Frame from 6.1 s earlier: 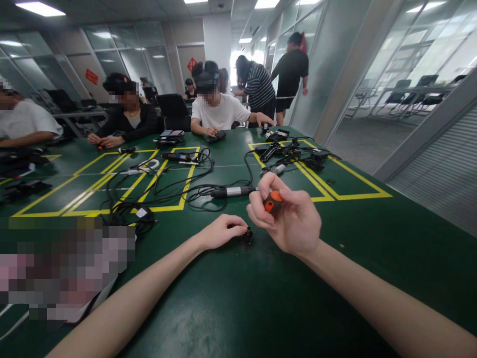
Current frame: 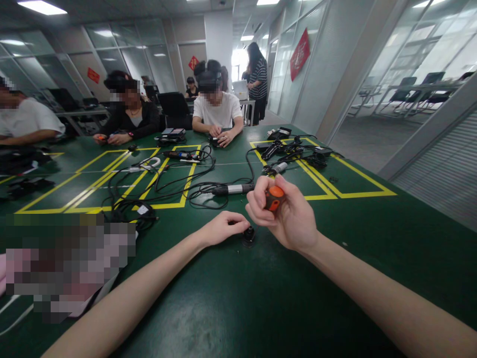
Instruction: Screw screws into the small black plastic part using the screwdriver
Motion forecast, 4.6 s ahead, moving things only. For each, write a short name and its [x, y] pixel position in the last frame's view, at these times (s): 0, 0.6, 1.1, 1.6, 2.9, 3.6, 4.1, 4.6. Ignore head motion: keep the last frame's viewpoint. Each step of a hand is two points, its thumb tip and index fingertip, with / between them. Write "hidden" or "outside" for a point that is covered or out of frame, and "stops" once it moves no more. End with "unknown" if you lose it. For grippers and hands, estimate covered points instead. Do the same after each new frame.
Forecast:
right hand: [274, 170]/[265, 206] [273, 179]/[267, 197] [275, 175]/[262, 200] [275, 169]/[261, 200] [277, 171]/[264, 199] [270, 174]/[263, 204] [273, 174]/[262, 202] [275, 165]/[261, 204]

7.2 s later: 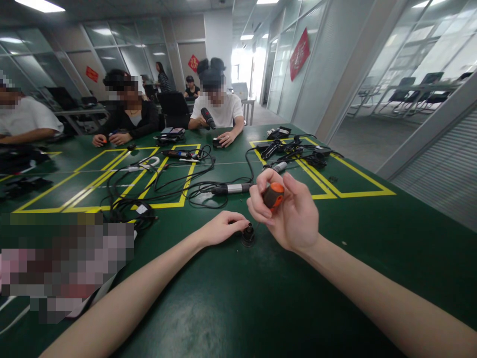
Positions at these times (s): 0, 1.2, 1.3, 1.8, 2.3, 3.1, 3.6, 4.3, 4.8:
right hand: [278, 169]/[266, 195] [272, 174]/[268, 198] [270, 171]/[267, 204] [279, 171]/[266, 203] [270, 174]/[263, 193] [274, 169]/[270, 208] [273, 171]/[265, 205] stops

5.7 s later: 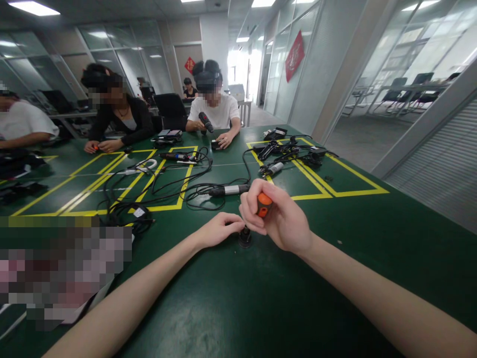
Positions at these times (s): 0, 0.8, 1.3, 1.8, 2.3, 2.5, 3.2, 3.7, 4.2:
orange and black screwdriver: [263, 205] [270, 197] [271, 198] [274, 200] [273, 228] [280, 234] [267, 235] stops
left hand: [245, 227]/[245, 233] [247, 226]/[248, 234] [246, 226]/[247, 234] [247, 225]/[248, 233] [243, 250]/[252, 232] [245, 251]/[250, 234] [248, 242]/[251, 234] stops
right hand: [260, 183]/[256, 211] [268, 177]/[264, 199] [269, 174]/[265, 207] [270, 166]/[270, 217] [251, 233]/[261, 235] [258, 234]/[261, 233] [252, 236]/[256, 240] stops

